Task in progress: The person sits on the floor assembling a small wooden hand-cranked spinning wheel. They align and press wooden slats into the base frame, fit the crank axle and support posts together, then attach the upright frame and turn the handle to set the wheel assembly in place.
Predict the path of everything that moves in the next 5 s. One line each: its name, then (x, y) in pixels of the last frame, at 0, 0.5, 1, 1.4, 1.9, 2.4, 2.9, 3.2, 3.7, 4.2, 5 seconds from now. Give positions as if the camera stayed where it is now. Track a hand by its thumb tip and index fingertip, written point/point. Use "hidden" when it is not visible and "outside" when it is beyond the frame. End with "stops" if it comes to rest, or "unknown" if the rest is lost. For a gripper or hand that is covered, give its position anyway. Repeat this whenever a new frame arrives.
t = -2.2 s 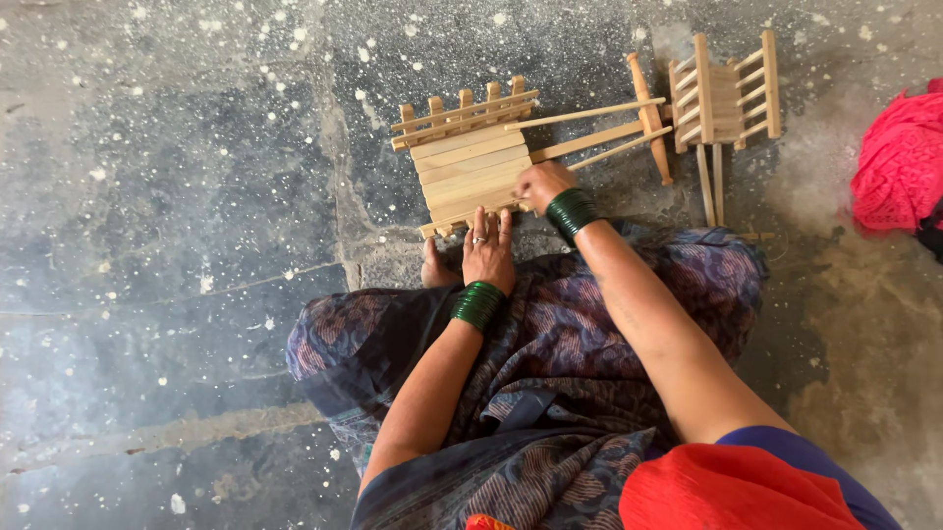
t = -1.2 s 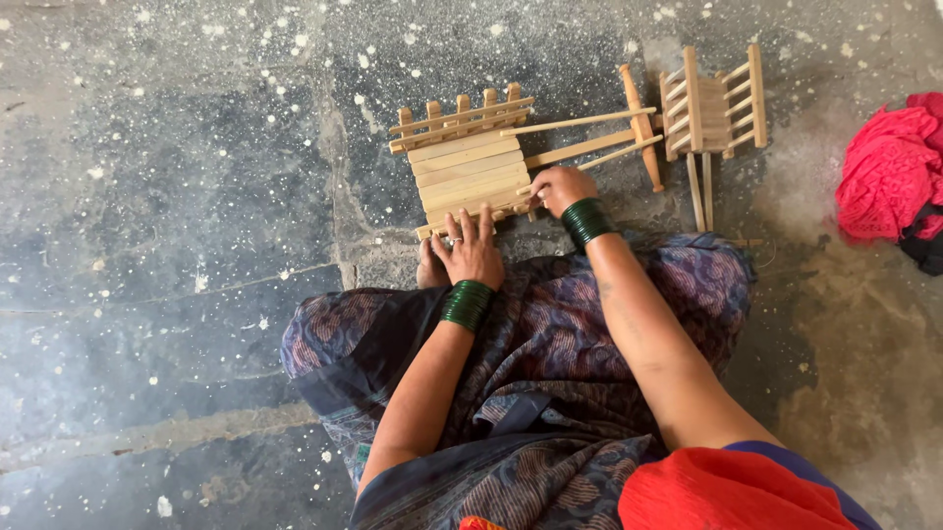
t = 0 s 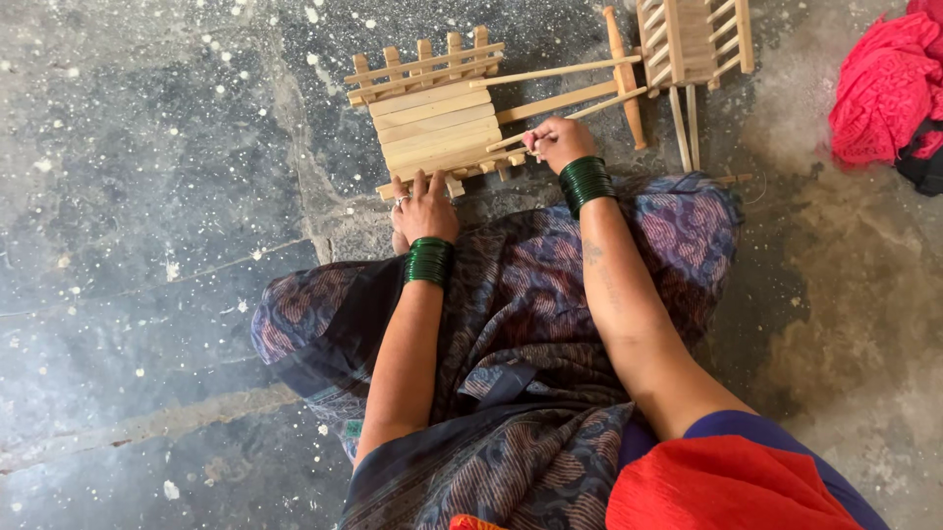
wooden toy cart with slatted bed and yoke: (442, 124) (445, 115) (448, 108) (450, 100) (452, 94) (455, 89) stops
small piece of sandpaper: (536, 146) (527, 142) (531, 135) (533, 133) (538, 126) (543, 116) (518, 126) (526, 118) (532, 115) (527, 116) (517, 117)
left hand: (445, 204)/(440, 171) (448, 193)/(442, 158) (452, 187)/(440, 147) (457, 181)/(442, 140) (460, 175)/(444, 134) (468, 179)/(452, 127) (475, 181)/(454, 126) (476, 179)/(456, 124) (478, 178)/(458, 123) (478, 177)/(457, 122) (469, 178)/(457, 125)
right hand: (536, 140)/(533, 144) (524, 141)/(525, 140) (522, 137)/(527, 136) (530, 129)/(532, 128) (533, 124)/(535, 126) (543, 111)/(545, 113) (511, 126)/(511, 125) (523, 114)/(521, 115) (527, 110)/(528, 113) (528, 113)/(521, 108) (517, 109)/(514, 105)

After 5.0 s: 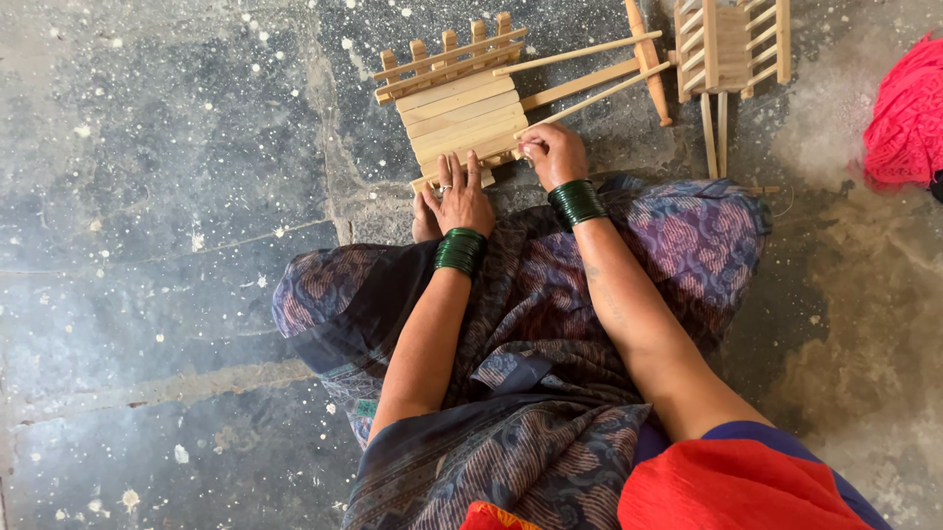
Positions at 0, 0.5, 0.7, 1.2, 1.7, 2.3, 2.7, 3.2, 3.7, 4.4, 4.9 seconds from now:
small piece of sandpaper: (526, 149) (500, 157) (499, 156) (488, 161) (478, 162) (448, 195) (441, 196) (446, 195) (473, 186) (504, 165) (496, 170)
left hand: (478, 200)/(470, 151) (482, 198)/(470, 156) (478, 197)/(468, 157) (464, 196)/(465, 172) (441, 192)/(441, 181) (431, 193)/(425, 181) (427, 189)/(422, 177) (425, 195)/(424, 179) (426, 198)/(424, 179) (431, 197)/(426, 176) (445, 197)/(426, 173)
right hand: (526, 142)/(524, 138) (497, 153)/(496, 152) (492, 147)/(492, 149) (483, 159)/(485, 156) (473, 162)/(472, 156) (462, 178)/(456, 177) (440, 179)/(435, 182) (453, 185)/(446, 183) (475, 177)/(470, 178) (503, 161)/(501, 162) (494, 170)/(493, 171)

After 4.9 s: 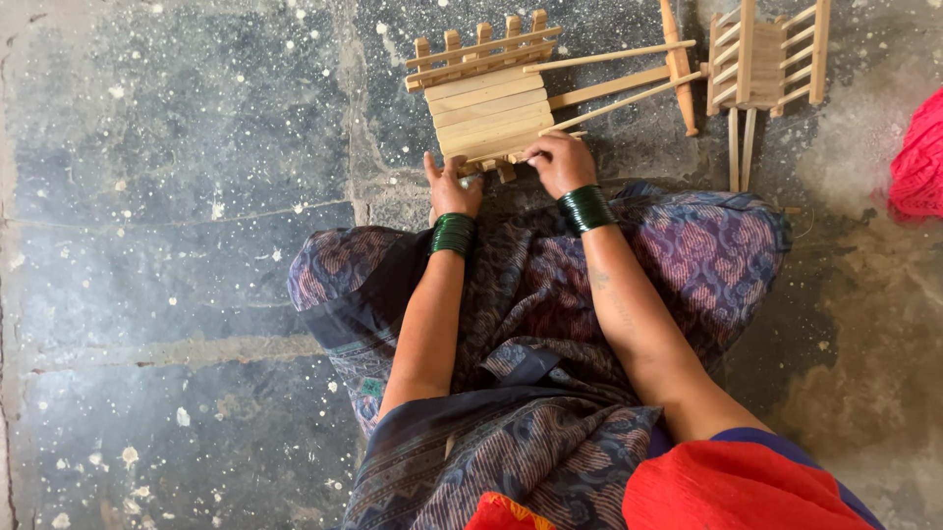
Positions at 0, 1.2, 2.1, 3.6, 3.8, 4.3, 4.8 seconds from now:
small piece of sandpaper: (533, 158) (581, 146) (586, 141) (553, 9) (549, 7) (547, 3) (522, 11)
left hand: (478, 181)/(461, 155) (492, 170)/(458, 157) (489, 171)/(464, 159) (484, 181)/(502, 159) stops
right hand: (531, 157)/(530, 158) (576, 144)/(571, 142) (580, 138)/(576, 136) (543, 2)/(542, 2) outside outside outside/(513, 3)

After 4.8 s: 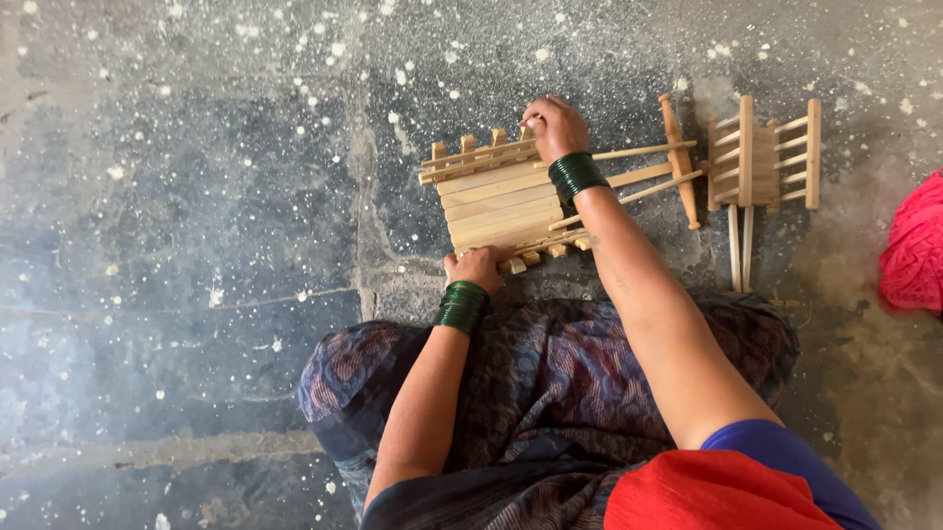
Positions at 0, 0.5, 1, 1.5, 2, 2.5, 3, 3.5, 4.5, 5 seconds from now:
wooden toy cart with slatted bed and yoke: (507, 202) (506, 202) (505, 203) (493, 206) (499, 207) (488, 216) (496, 209) stops
small piece of sandpaper: (533, 122) (535, 126) (533, 126) hidden hidden hidden hidden hidden (591, 201) (576, 219)
right hand: (528, 112)/(525, 115) (531, 117)/(526, 115) (529, 117)/(525, 119) (501, 172)/(500, 177) (534, 175)/(526, 183) (492, 188)/(488, 199) (520, 199)/(518, 206) (528, 205)/(527, 210) (587, 196)/(579, 198) (573, 215)/(569, 214)

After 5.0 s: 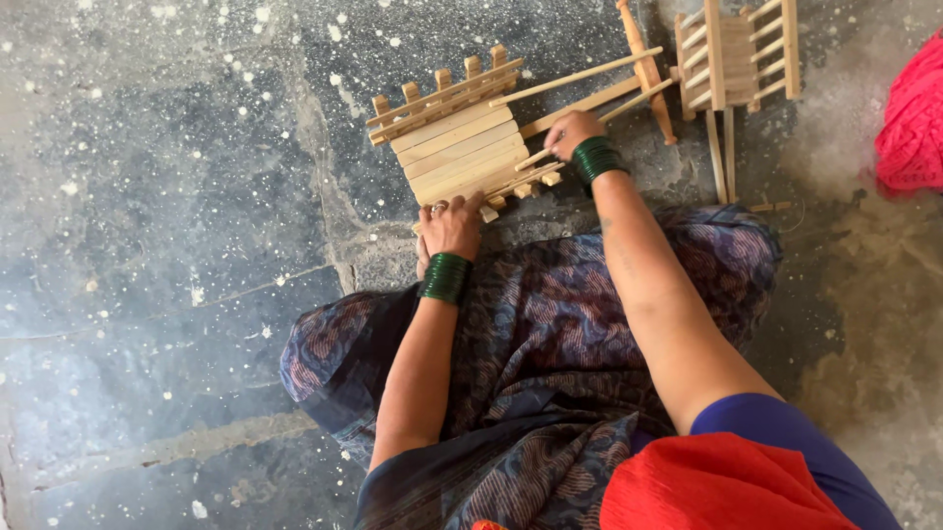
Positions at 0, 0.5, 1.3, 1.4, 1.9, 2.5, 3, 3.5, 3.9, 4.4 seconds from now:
wooden toy cart with slatted bed and yoke: (469, 149) (435, 150) (409, 165) stops
small piece of sandpaper: (553, 149) (541, 161) (487, 178) (477, 181) (485, 184) (571, 159) (485, 183) (569, 160) hidden hidden
left hand: (474, 218)/(480, 195) (431, 218)/(433, 194) (464, 211)/(457, 198) stops
right hand: (549, 145)/(543, 145) (540, 157)/(532, 161) (486, 179)/(480, 176) (478, 183)/(472, 181) (483, 182)/(479, 177) (563, 155)/(561, 148) (484, 176)/(476, 177) (566, 154)/(560, 162) (515, 162)/(506, 166) (530, 163)/(523, 166)

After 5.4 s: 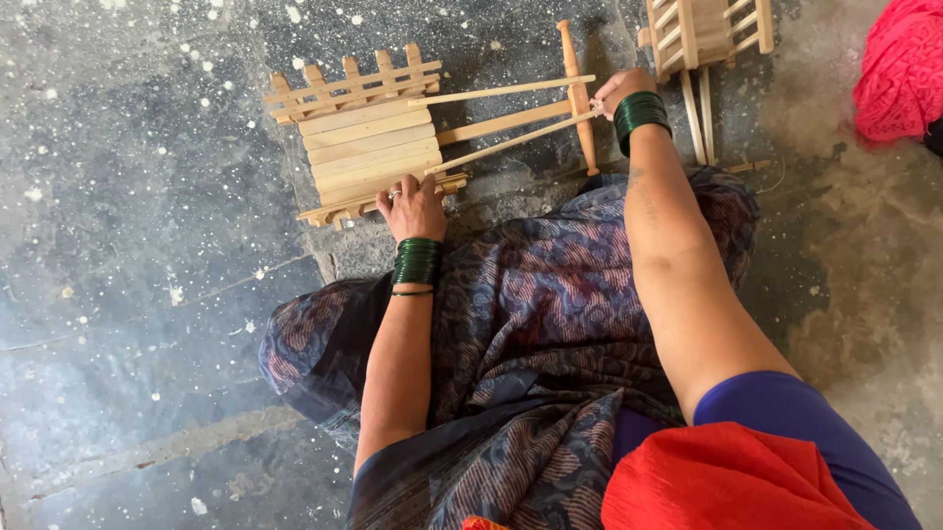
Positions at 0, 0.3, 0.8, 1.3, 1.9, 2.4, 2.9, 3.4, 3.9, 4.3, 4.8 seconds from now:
small piece of sandpaper: (598, 106) (590, 94) (577, 97) (589, 86) (578, 85) (568, 84) (567, 86) (537, 89) (474, 93) (450, 94) (523, 85)
right hand: (594, 110)/(589, 99) (588, 82)/(584, 80) (569, 92)/(565, 87) (585, 77)/(579, 74) (535, 70)/(530, 76) (562, 77)/(556, 72) (561, 80)/(558, 75) (528, 83)/(524, 78) (467, 87)/(463, 86) (446, 85)/(441, 85) (515, 78)/(511, 74)

